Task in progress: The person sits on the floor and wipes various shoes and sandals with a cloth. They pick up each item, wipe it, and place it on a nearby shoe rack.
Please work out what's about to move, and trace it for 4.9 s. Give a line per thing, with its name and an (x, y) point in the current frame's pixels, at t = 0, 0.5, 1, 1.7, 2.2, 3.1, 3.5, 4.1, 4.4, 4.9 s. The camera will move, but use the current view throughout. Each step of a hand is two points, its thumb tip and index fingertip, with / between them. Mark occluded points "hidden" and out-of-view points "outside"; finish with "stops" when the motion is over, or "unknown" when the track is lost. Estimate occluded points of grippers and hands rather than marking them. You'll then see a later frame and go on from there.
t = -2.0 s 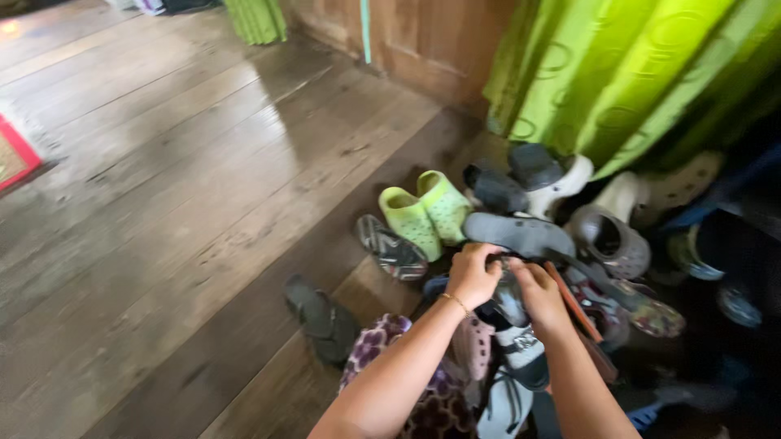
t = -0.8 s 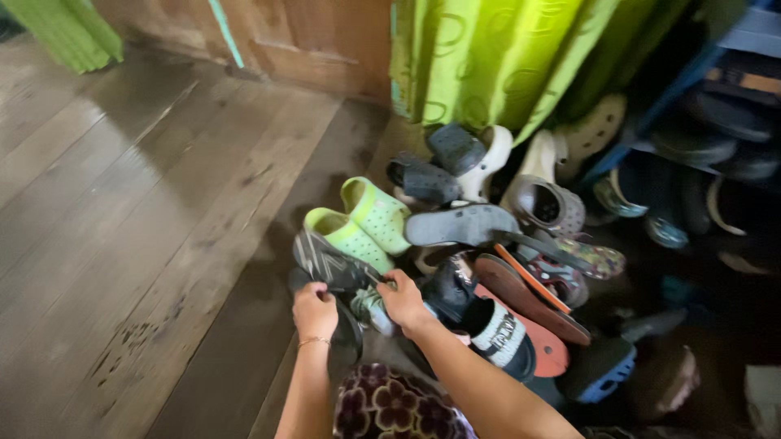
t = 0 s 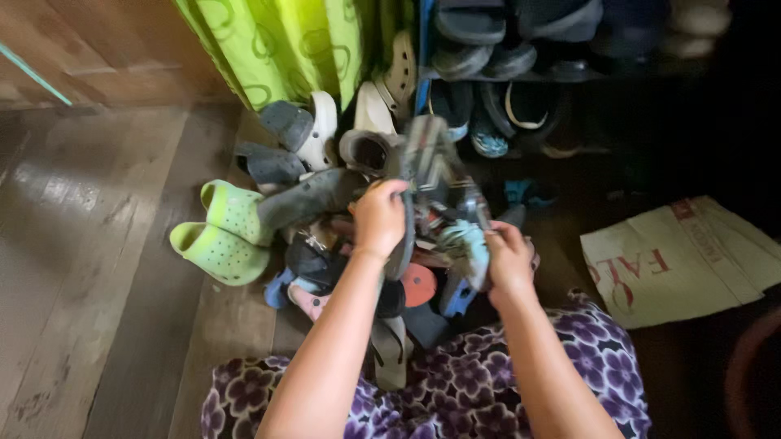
light blue cloth: (467, 250) (481, 268) (479, 277) (484, 279) (494, 276) (477, 292) (513, 311) (518, 263) (527, 261) (495, 282)
dark grey flip-flop: (400, 238) (450, 206) (450, 206) (450, 206) (450, 206) (450, 206) (450, 206) (450, 206) (450, 206) (456, 229)
dark grey flip-flop: (425, 324) (425, 324) (425, 324) (414, 292) (439, 250) (466, 239) (456, 253) (554, 183) (566, 185) (500, 201)
black zigzag-patterned flip-flops: (433, 165) (512, 211) stops
left hand: (396, 196)/(403, 185) (432, 276)/(432, 275) (435, 327)/(409, 317) (428, 302)/(414, 294) (420, 241)/(415, 222) (414, 273)/(413, 260) (372, 213)/(380, 209) (453, 239)/(451, 228) (433, 254)/(430, 249) (446, 237)/(449, 237)
right hand: (488, 233)/(487, 227) (498, 252)/(503, 244) (492, 265)/(497, 261) (500, 263)/(497, 261) (509, 249)/(499, 250) (490, 254)/(475, 269) (503, 268)/(479, 260) (556, 233)/(552, 232) (563, 229)/(552, 221) (515, 244)/(496, 242)

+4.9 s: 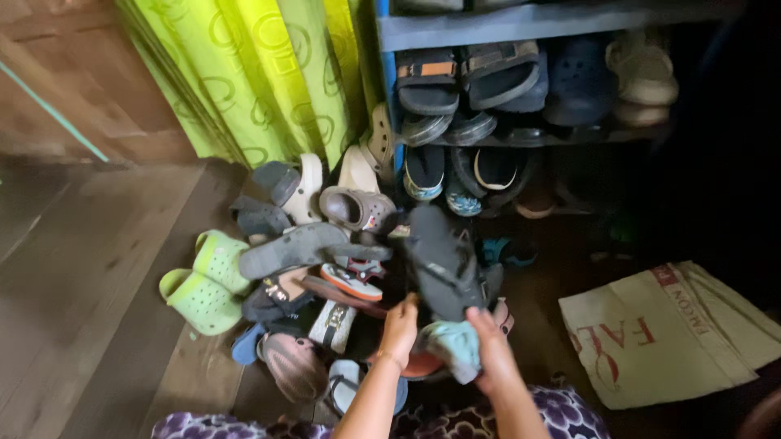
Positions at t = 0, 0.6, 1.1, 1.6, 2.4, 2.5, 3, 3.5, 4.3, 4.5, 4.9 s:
light blue cloth: (455, 348) (423, 357) (462, 324) (476, 281) (552, 343) (555, 336) (571, 314) (557, 277) (564, 274) (560, 272) (519, 285)
dark grey flip-flop: (421, 290) (422, 286) (415, 295) (425, 282) (520, 272) (531, 269) (518, 258) (520, 247) (529, 245) hidden hidden
dark grey flip-flop: (444, 266) (407, 284) (395, 262) (400, 264) (510, 263) (523, 263) (563, 263) (560, 242) (572, 240) hidden hidden
small sandal with multicoloured sole: hidden hidden hidden (446, 239) (415, 243) stops
left hand: (413, 298)/(418, 298) (387, 309)/(397, 307) (386, 305)/(387, 292) (376, 291)/(376, 283) (500, 274)/(511, 281) (523, 272)/(531, 277) (514, 281)/(516, 287) (522, 271)/(496, 254) (535, 267)/(505, 248) (531, 272)/(503, 247) (502, 283)/(505, 266)
right hand: (472, 309)/(460, 305) (433, 322)/(439, 334) (482, 292)/(475, 289) (452, 247)/(468, 233) (559, 288)/(563, 309) (563, 288)/(572, 304) (599, 283)/(590, 295) (583, 263)/(593, 261) (591, 262)/(604, 250) (584, 256)/(594, 249) (544, 278)/(547, 272)

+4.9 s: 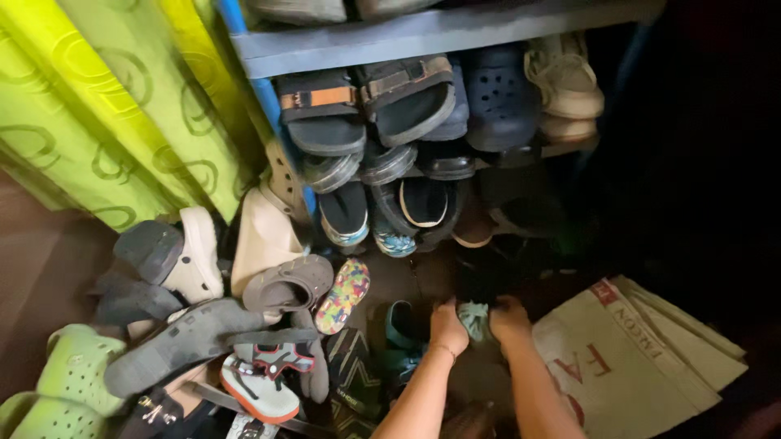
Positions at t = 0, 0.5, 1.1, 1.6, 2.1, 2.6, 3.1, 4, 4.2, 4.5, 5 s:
light blue cloth: (473, 320) (461, 352) (393, 436) outside (369, 431) outside outside outside (444, 437) (498, 397) (475, 328)
white flip-flop with orange-brown sole: outside outside outside outside outside outside (325, 393) (325, 384) (372, 352) (454, 326) (459, 283)
white flip-flop with orange-brown sole: (250, 409) (250, 409) (250, 409) (250, 409) (250, 409) (230, 418) (216, 405) (212, 414) (132, 424) (265, 345) (403, 294)
left hand: (454, 323)/(456, 301) (413, 382)/(399, 339) (346, 438)/(353, 380) (295, 435)/(288, 410) outside/(273, 427) (234, 428)/(244, 415) (241, 435)/(251, 403) (136, 423)/(107, 403) outside (161, 386)/(137, 355) (403, 321)/(382, 318)
right hand: (498, 310)/(501, 300) (470, 328)/(474, 318) (367, 415)/(373, 363) (368, 422)/(365, 382) outside outside (404, 402)/(399, 397) (385, 424)/(379, 411) (436, 396)/(425, 385) (506, 363)/(492, 359) (491, 309)/(486, 306)

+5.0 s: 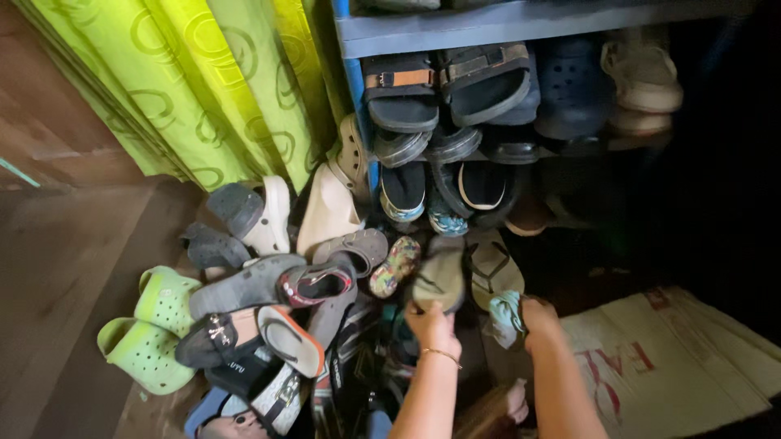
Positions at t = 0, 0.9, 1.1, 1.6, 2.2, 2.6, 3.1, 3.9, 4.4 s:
light blue cloth: (506, 316) (487, 305) (488, 307) (412, 371) (398, 432) (421, 395) (431, 394) (419, 408) (412, 432)
black zigzag-patterned flip-flops: (345, 360) (345, 360) (345, 360) (345, 360) (357, 371) (401, 338) (416, 345) (401, 345) (382, 363)
white flip-flop with orange-brown sole: (494, 271) (484, 256) stops
white flip-flop with orange-brown sole: (439, 276) (441, 257) stops
black slide with silver glitter strap: (278, 398) (278, 398) (278, 398) (284, 399) (290, 401) (243, 405) (247, 385) (227, 406) (227, 406)
black flat shoe with metal ornament: hidden hidden hidden hidden hidden (354, 387) (354, 387) (354, 392) (283, 366)
left hand: (438, 300)/(418, 296) (452, 282)/(435, 271) (446, 292)/(433, 278) (319, 337)/(315, 319) (303, 383)/(296, 380) (250, 377)/(245, 370) (242, 374)/(233, 360) (367, 409)/(357, 397) (276, 353)/(288, 348)
right hand: (524, 298)/(519, 297) (498, 282)/(513, 272) (502, 286)/(517, 280) (407, 337)/(410, 329) (373, 407)/(384, 384) (401, 369)/(419, 349) (417, 371)/(433, 353) (404, 386)/(417, 364) (390, 402)/(399, 367)

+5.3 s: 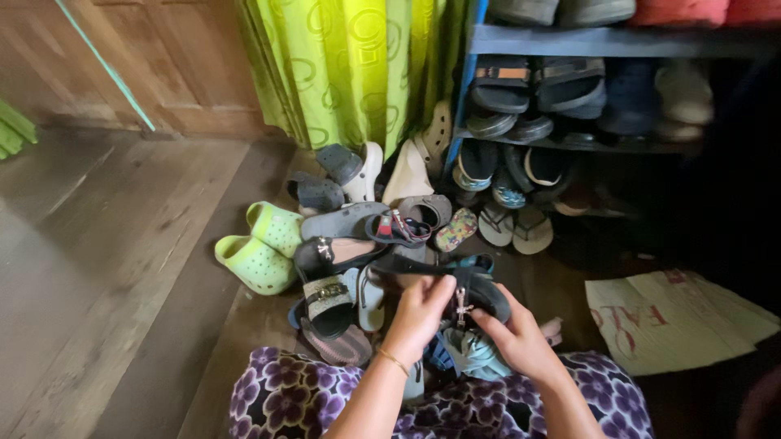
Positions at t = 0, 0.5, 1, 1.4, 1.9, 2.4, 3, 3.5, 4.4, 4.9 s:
light blue cloth: (473, 354) (488, 363) (537, 293) (480, 247) (471, 250) (494, 246) (480, 274) (495, 271) (488, 326) (504, 307)
black flat shoe with metal ornament: (445, 285) (447, 307) (429, 310) (434, 328) (419, 327) (449, 273) (444, 271) (430, 245) (480, 252) (501, 259)
left hand: (450, 277)/(451, 288) (455, 295)/(461, 305) (420, 275)/(451, 267) (438, 289)/(473, 283) (450, 300)/(457, 282) (393, 271)/(453, 252) (377, 266)/(445, 248) (370, 243)/(427, 227) (424, 242)/(479, 234) (450, 305)/(435, 283)
right hand: (475, 316)/(472, 291) (482, 323)/(477, 297) (553, 263)/(549, 258) (494, 249)/(503, 238) (488, 256)/(493, 242) (476, 308)/(467, 288) (472, 298)/(481, 272) (495, 283)/(496, 263) (485, 292)/(475, 291) (512, 273)/(508, 284)

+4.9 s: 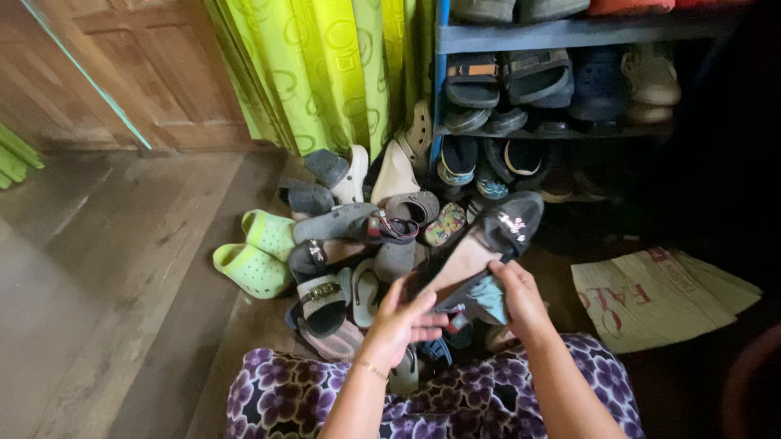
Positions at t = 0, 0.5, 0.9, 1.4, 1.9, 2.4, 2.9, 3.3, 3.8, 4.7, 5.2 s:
light blue cloth: (486, 298) (436, 278) (493, 273) (449, 278) (457, 278) (452, 299) (461, 286) (521, 295) (535, 320) (604, 223) (630, 165)
black flat shoe with metal ornament: (476, 250) (412, 280) (434, 280) (408, 276) (431, 275) (424, 283) (451, 315) (468, 281) (467, 258) (621, 138) (651, 90)
left hand: (430, 297)/(417, 278) (430, 289)/(414, 262) (408, 291)/(404, 260) (402, 286)/(401, 255) (422, 283)/(433, 247) (403, 274)/(424, 272) (446, 320)/(429, 321) (416, 325)/(422, 323) (401, 237)/(407, 234) (607, 200)/(581, 163) (644, 147)/(627, 117)
right hand: (492, 264)/(489, 275) (443, 284)/(445, 255) (502, 278)/(497, 249) (459, 307)/(453, 283) (457, 277)/(453, 263) (465, 289)/(461, 269) (461, 260)/(464, 245) (514, 241)/(497, 256) (545, 264)/(522, 278) (634, 189)/(617, 187) (659, 132)/(642, 137)

